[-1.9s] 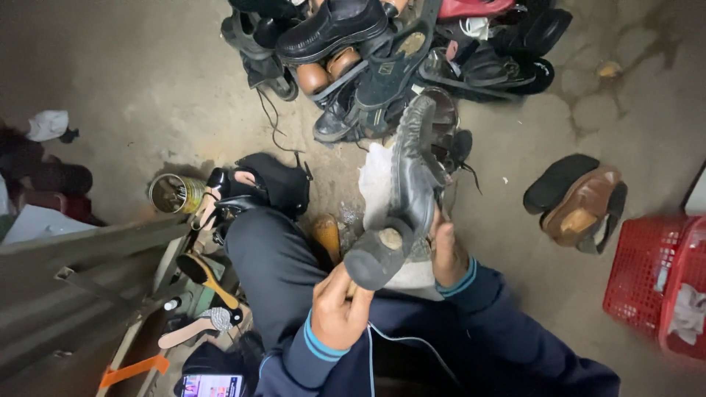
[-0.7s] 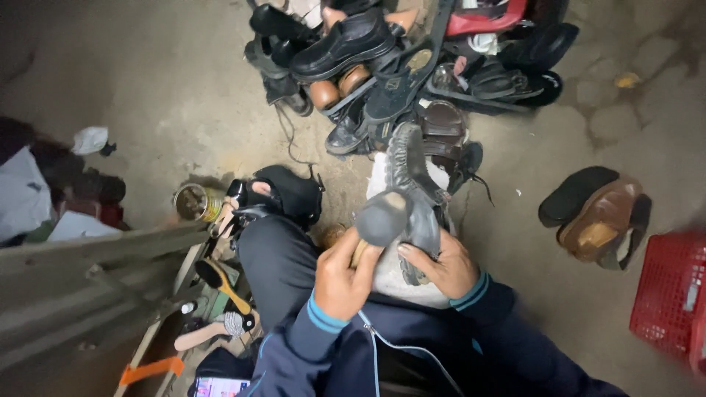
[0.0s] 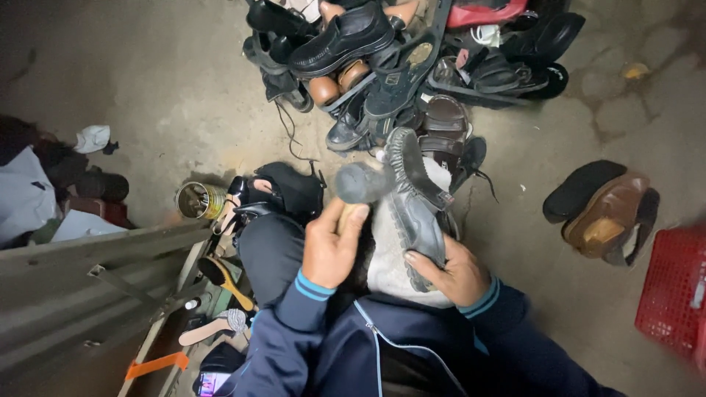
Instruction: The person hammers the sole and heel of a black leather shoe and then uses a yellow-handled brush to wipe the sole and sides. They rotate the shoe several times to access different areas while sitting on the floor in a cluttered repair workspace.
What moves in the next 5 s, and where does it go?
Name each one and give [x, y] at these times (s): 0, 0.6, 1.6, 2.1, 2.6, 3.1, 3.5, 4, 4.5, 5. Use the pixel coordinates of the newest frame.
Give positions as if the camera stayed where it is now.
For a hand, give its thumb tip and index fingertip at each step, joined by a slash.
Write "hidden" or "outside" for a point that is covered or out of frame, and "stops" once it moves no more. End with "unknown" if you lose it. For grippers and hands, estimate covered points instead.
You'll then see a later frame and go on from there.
black leather shoe: [417, 207] [410, 210] [415, 205] [423, 178] [439, 167] [448, 178] [457, 178] [464, 191] [462, 201] [454, 215]
rubber mallet with wooden handle: [357, 196] [338, 166] [342, 161] [369, 197] [387, 226] [396, 266] [394, 261] [384, 253] [385, 242] [373, 237]
left hand: [359, 214]/[357, 213] [340, 181]/[336, 204] [349, 184]/[351, 200] [375, 216]/[370, 224] [388, 245]/[387, 228] [390, 277]/[389, 244] [391, 277]/[387, 245] [384, 271]/[384, 251] [383, 261]/[372, 271] [372, 263]/[372, 240]
right hand: [403, 253]/[409, 237] [407, 261]/[404, 227] [411, 244]/[407, 235] [444, 208]/[428, 204] [458, 191]/[446, 186] [470, 193]/[461, 186] [467, 199]/[478, 190] [431, 249]/[442, 243] [425, 239]/[431, 242] [440, 240]/[429, 214]

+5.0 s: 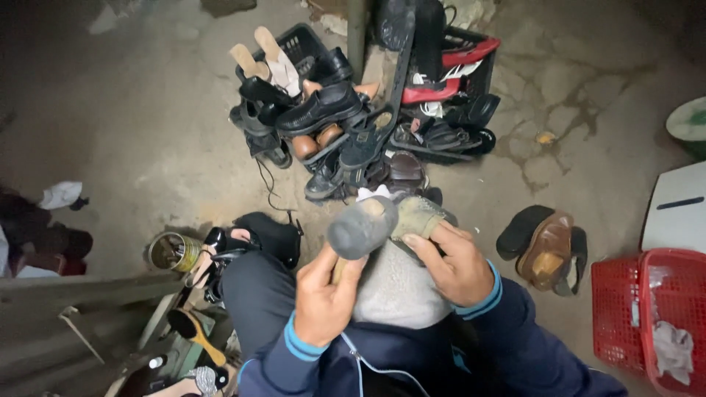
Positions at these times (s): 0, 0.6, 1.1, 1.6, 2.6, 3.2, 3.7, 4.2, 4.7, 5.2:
black leather shoe: [419, 218] [408, 258] [401, 265] [399, 257] [405, 256] [400, 256] [402, 258] [392, 240] [401, 239] [407, 212]
rubber mallet with wooden handle: [356, 237] [356, 235] [357, 222] [354, 211] [369, 219] [360, 235] [361, 254] [348, 239] [363, 260] [360, 265]
left hand: [356, 258]/[355, 241] [361, 245]/[356, 248] [359, 235]/[353, 244] [354, 226]/[347, 239] [368, 234]/[349, 250] [363, 245]/[357, 249] [366, 265]/[366, 260] [351, 249]/[346, 258] [363, 268]/[366, 257] [359, 277]/[360, 274]
right hand: [410, 239]/[400, 220] [411, 193]/[405, 189] [398, 240]/[396, 206] [389, 240]/[385, 214] [396, 239]/[386, 214] [406, 225]/[394, 217] [412, 226]/[408, 220] [406, 201]/[411, 193] [395, 218]/[395, 224] [404, 200]/[404, 200]

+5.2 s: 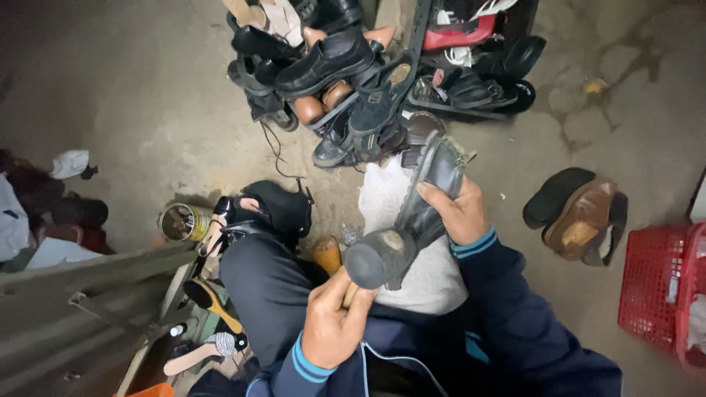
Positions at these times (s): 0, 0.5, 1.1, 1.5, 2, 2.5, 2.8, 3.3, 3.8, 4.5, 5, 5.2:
black leather shoe: [428, 201] [452, 189] [461, 196] [461, 198] [457, 240] [450, 250] [452, 241] [460, 232] [456, 222] [416, 230] [398, 217] [401, 218]
rubber mallet with wooden handle: [372, 268] [367, 276] [370, 259] [359, 265] [368, 249] [395, 266] [383, 262] [337, 236] [338, 217] [349, 224] [342, 220] [348, 225]
left hand: [370, 283]/[371, 278] [367, 286]/[367, 265] [368, 276]/[367, 252] [363, 274]/[360, 252] [371, 264]/[371, 251] [389, 277]/[388, 262] [379, 271]/[377, 252] [346, 248]/[347, 266] [347, 229]/[354, 252] [350, 237]/[354, 257] [343, 238]/[346, 229] [351, 239]/[353, 240]
right hand: [424, 187]/[425, 186] [459, 178]/[468, 170] [487, 178]/[493, 173] [489, 180]/[487, 177] [412, 252]/[413, 229] [416, 258]/[421, 233] [417, 253]/[418, 229] [425, 243]/[431, 229] [431, 237]/[430, 232] [429, 204]/[414, 206] [422, 174]/[393, 179] [397, 208]/[394, 224]

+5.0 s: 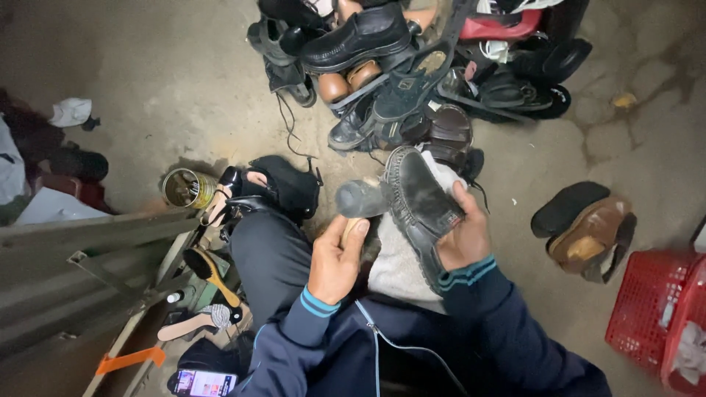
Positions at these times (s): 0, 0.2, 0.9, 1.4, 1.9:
black leather shoe: [421, 215] [426, 217] [425, 233] [436, 211] [447, 182]
rubber mallet with wooden handle: [359, 210] [363, 216] [369, 220] [384, 234] [417, 264]
left hand: [358, 229]/[361, 219] [366, 230]/[367, 232] [368, 231]/[360, 243] [381, 250]/[381, 245] [405, 273]/[404, 250]
right hand: [454, 173]/[421, 174] [423, 206]/[417, 222] [439, 225]/[433, 210] [457, 196]/[432, 185] [483, 187]/[444, 182]

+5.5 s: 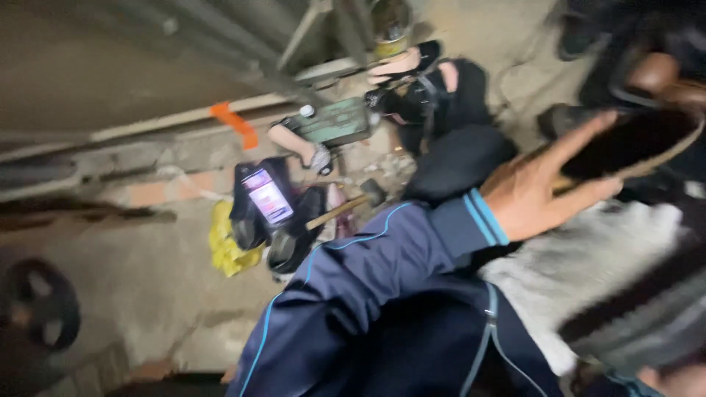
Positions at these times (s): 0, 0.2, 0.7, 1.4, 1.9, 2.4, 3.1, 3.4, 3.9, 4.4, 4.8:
black leather shoe: hidden [615, 302] outside outside [699, 312] [623, 285] [572, 283] [587, 300] [554, 281] [619, 294] [611, 344]
yellow-handled shoe brush: [623, 149] [625, 233] outside [674, 271] [653, 259] [644, 258] [601, 222] [571, 224] [592, 275] [589, 296] [651, 343]
left hand: [600, 187]/[601, 114] [589, 254]/[596, 198] [677, 249]/outside [628, 287]/[675, 262] [616, 271]/[652, 241] [622, 263]/[658, 228] [587, 258]/[616, 225] [564, 248]/[587, 213] [571, 301]/[599, 265] [571, 310]/[601, 273] [617, 326]/[654, 298]

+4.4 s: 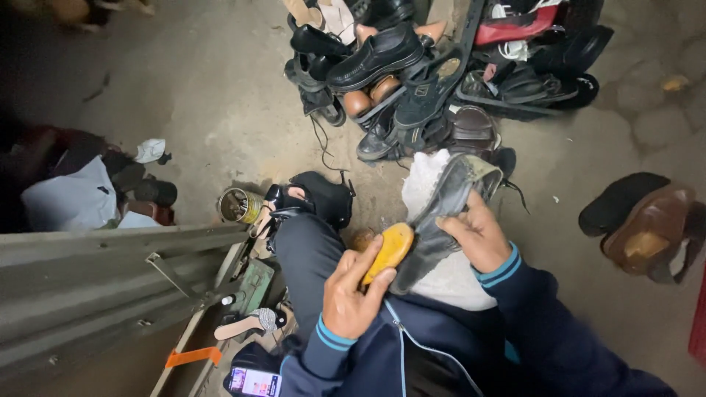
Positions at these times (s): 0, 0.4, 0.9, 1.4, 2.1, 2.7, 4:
black leather shoe: [441, 221] [446, 260] [456, 257] [461, 219] [466, 216] [430, 165] [441, 235]
yellow-handled shoe brush: [386, 254] [433, 245] [408, 221] [398, 210] [402, 210] [400, 212] [391, 213]
left hand: [389, 271]/[376, 236] [423, 251]/[412, 220] [407, 232]/[396, 204] [400, 223]/[388, 192] [409, 228]/[399, 197] [397, 233]/[378, 197] [400, 239]/[387, 207]
right hand: [437, 218]/[446, 195] [464, 184]/[423, 185] [452, 222]/[440, 198] [456, 242]/[440, 215] [428, 225]/[436, 214] [430, 218]/[433, 199] [457, 247]/[458, 205]

